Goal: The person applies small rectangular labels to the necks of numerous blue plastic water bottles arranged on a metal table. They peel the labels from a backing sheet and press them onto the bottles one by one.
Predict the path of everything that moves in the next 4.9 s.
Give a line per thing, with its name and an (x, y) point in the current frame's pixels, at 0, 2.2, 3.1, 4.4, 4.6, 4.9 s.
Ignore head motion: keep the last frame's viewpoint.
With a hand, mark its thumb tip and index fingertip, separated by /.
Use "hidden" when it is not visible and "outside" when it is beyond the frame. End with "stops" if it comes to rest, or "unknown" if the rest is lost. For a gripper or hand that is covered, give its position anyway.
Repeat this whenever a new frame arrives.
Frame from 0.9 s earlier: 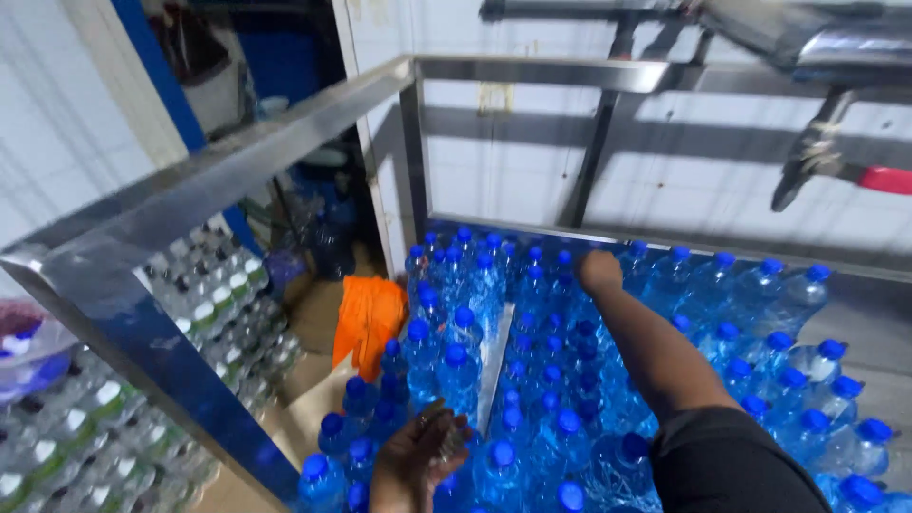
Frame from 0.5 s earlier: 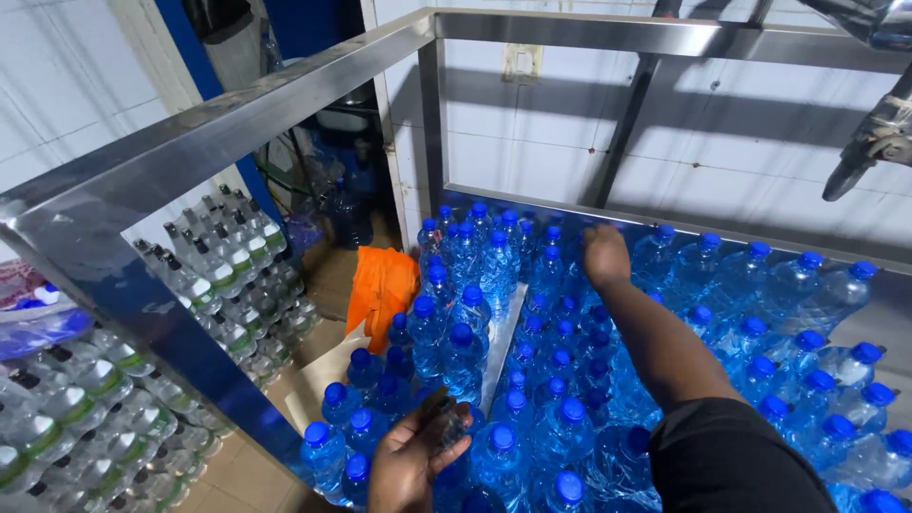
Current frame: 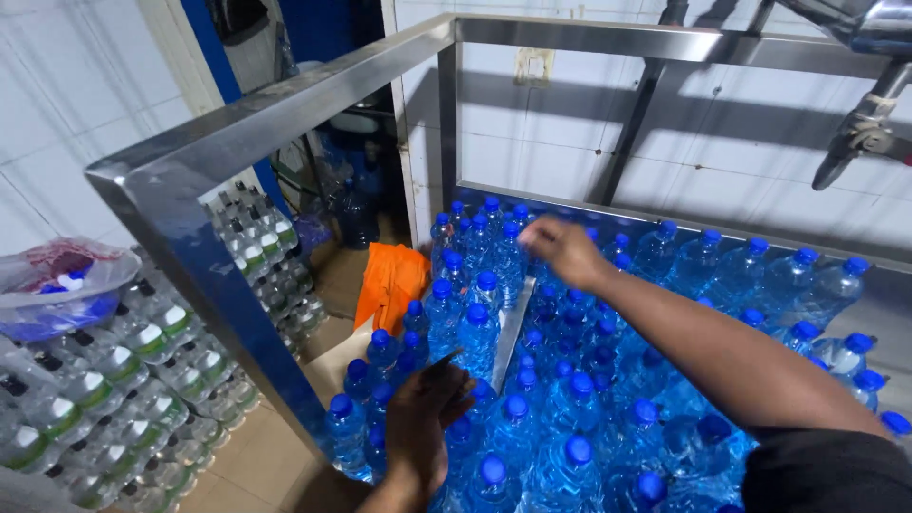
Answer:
stack of small clear labels: (445, 370) (519, 409) (470, 349) (545, 418) stops
left hand: (456, 372)/(456, 362) (525, 422)/(531, 407) (477, 349)/(482, 341) (556, 416)/(559, 405) stops
right hand: (523, 243)/(527, 241) (564, 226)/(582, 210) (491, 350)/(492, 347) (565, 217)/(563, 219) (557, 226)/(552, 226) (547, 234)/(556, 216)

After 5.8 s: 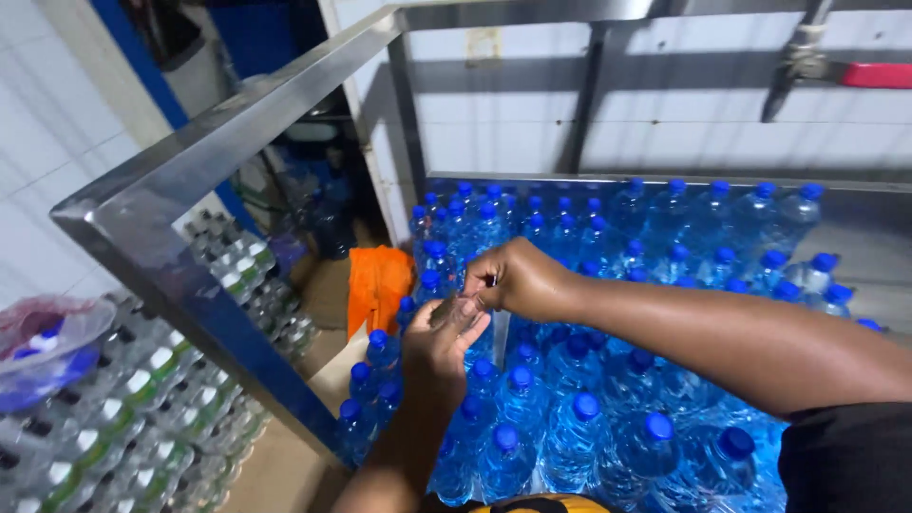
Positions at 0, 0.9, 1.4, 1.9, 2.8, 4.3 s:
stack of small clear labels: (453, 311) (437, 317) (510, 389) (515, 399) (398, 457) (377, 430)
left hand: (471, 300)/(464, 299) (446, 309)/(457, 309) (522, 389)/(534, 389) (524, 397)/(541, 396) (414, 468)/(425, 456) (379, 435)/(398, 436)
right hand: (469, 306)/(468, 298) (527, 203)/(524, 208) (548, 210)/(539, 215) (515, 225)/(527, 188) (416, 497)/(440, 461) (436, 454)/(439, 438)

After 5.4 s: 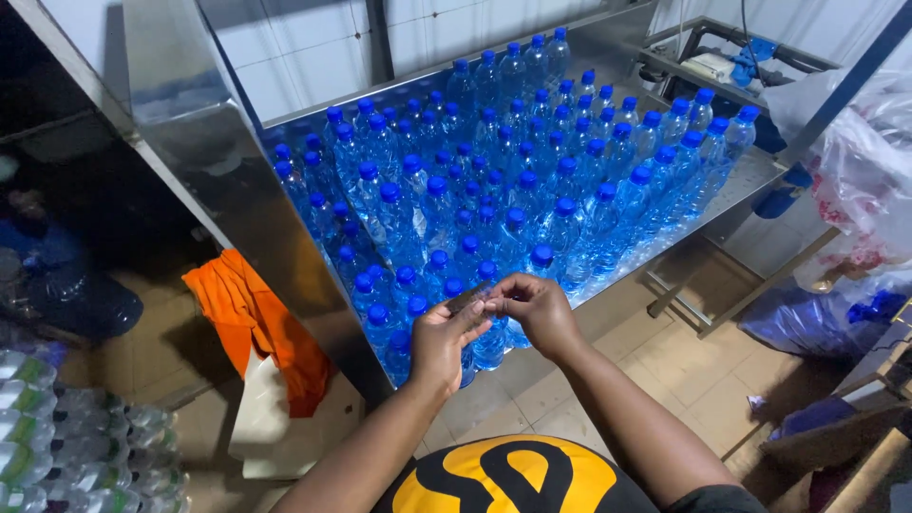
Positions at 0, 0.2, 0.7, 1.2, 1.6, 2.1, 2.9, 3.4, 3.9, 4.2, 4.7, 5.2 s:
stack of small clear labels: (467, 301) (465, 302) (441, 298) (434, 301) (432, 294) (439, 297) (431, 312) (451, 345) (347, 320) (287, 306) (346, 262) (388, 247)
small clear label: (487, 295) (483, 298) (491, 262) hidden hidden hidden hidden hidden hidden hidden hidden hidden
left hand: (481, 302)/(479, 296) (482, 302)/(479, 298) (452, 294)/(451, 292) (447, 295)/(446, 293) (446, 287)/(445, 285) (452, 284)/(450, 285) (445, 303)/(448, 301) (463, 343)/(467, 341) (280, 396)/(274, 398) (289, 291)/(306, 296) (359, 261)/(363, 261) (395, 251)/(398, 253)
right hand: (484, 303)/(488, 291) (491, 300)/(489, 285) (495, 263)/(488, 261) (492, 259)/(487, 251) (456, 304)/(468, 264) (453, 293)/(457, 288) (456, 311)/(443, 321) (480, 331)/(458, 330) (490, 244)/(485, 247) (493, 239)/(486, 239) (441, 254)/(459, 224) (384, 250)/(394, 232)

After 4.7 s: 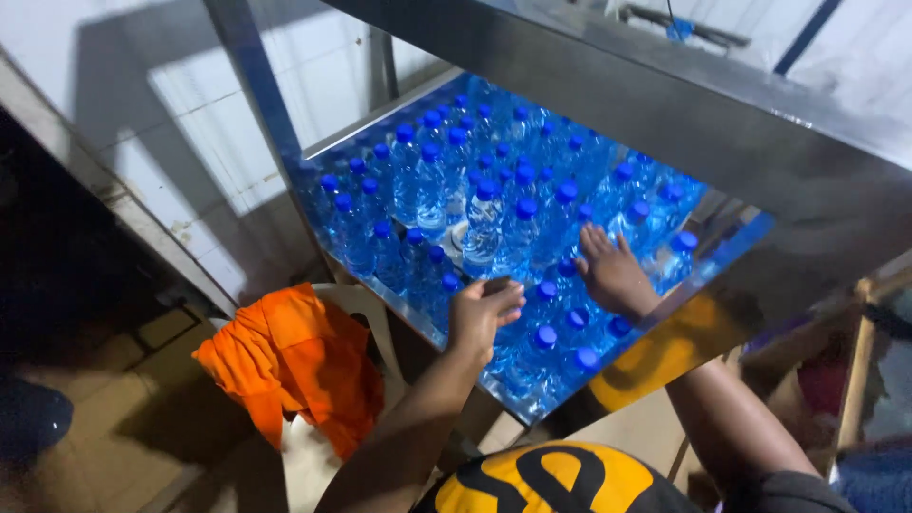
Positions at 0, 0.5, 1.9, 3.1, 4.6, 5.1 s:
stack of small clear labels: (497, 289) (537, 264) (517, 267) (498, 272) (490, 291) (465, 288)
left hand: (521, 286)/(511, 284) (555, 267)/(547, 268) (517, 262)/(524, 263) (515, 275)/(510, 273) (503, 294)/(498, 291) (479, 285)/(475, 286)
right hand: (577, 260)/(582, 227) (553, 268)/(558, 248) (560, 273)/(553, 247) (560, 282)/(554, 275) (541, 295)/(521, 284) (520, 300)/(505, 286)

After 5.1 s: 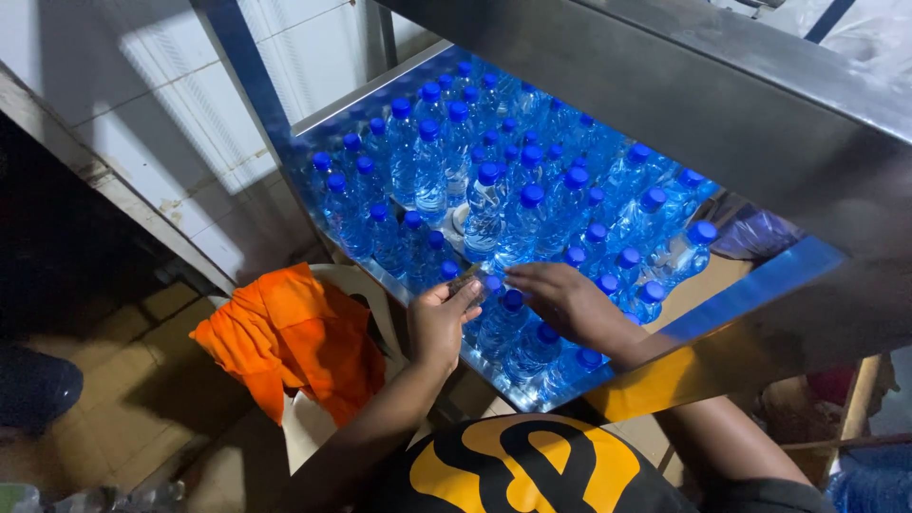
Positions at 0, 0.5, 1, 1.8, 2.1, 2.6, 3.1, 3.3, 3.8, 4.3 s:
stack of small clear labels: (465, 284) (510, 299) (517, 304) (529, 312) (509, 278) (522, 274) (534, 254) (536, 256) (541, 276) (546, 293)
small clear label: hidden hidden (536, 291) (552, 325) (555, 334) hidden hidden hidden hidden hidden
left hand: (480, 281)/(475, 280) (527, 301)/(521, 298) (537, 309)/(534, 307) (545, 311)/(542, 306) (527, 283)/(525, 282) (539, 275)/(534, 274) (550, 260)/(543, 257) (552, 260)/(546, 258) (545, 280)/(541, 279) (561, 287)/(547, 285)
right hand: (523, 298)/(508, 283) (520, 308)/(524, 298) (548, 310)/(554, 303) (583, 331)/(561, 317) (568, 338)/(565, 333) (547, 331)/(542, 326) (535, 352)/(522, 324) (542, 349)/(532, 332) (606, 300)/(609, 289) (612, 305)/(619, 291)

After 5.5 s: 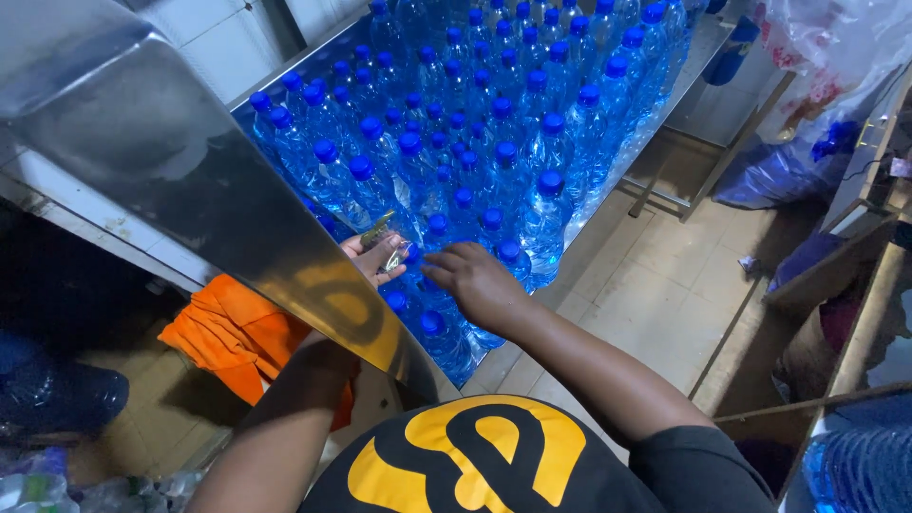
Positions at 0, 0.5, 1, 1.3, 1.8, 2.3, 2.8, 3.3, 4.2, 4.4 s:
stack of small clear labels: (380, 242) (429, 250) (432, 249) (424, 247) (416, 238) (454, 241) (464, 249) (458, 255) (430, 249) (432, 254)
left hand: (398, 236)/(394, 237) (447, 251)/(440, 243) (448, 249)/(446, 248) (439, 245)/(435, 244) (427, 225)/(428, 228) (473, 244)/(466, 240) (483, 254)/(480, 246) (481, 260)/(476, 259) (441, 246)/(441, 242) (443, 251)/(445, 245)
right hand: (438, 280)/(427, 275) (448, 262)/(454, 244) (460, 248)/(459, 240) (478, 247)/(465, 240) (464, 252)/(448, 241) (471, 252)/(478, 239) (497, 251)/(501, 242) (507, 260)/(484, 249) (469, 285)/(460, 273) (479, 303)/(458, 275)

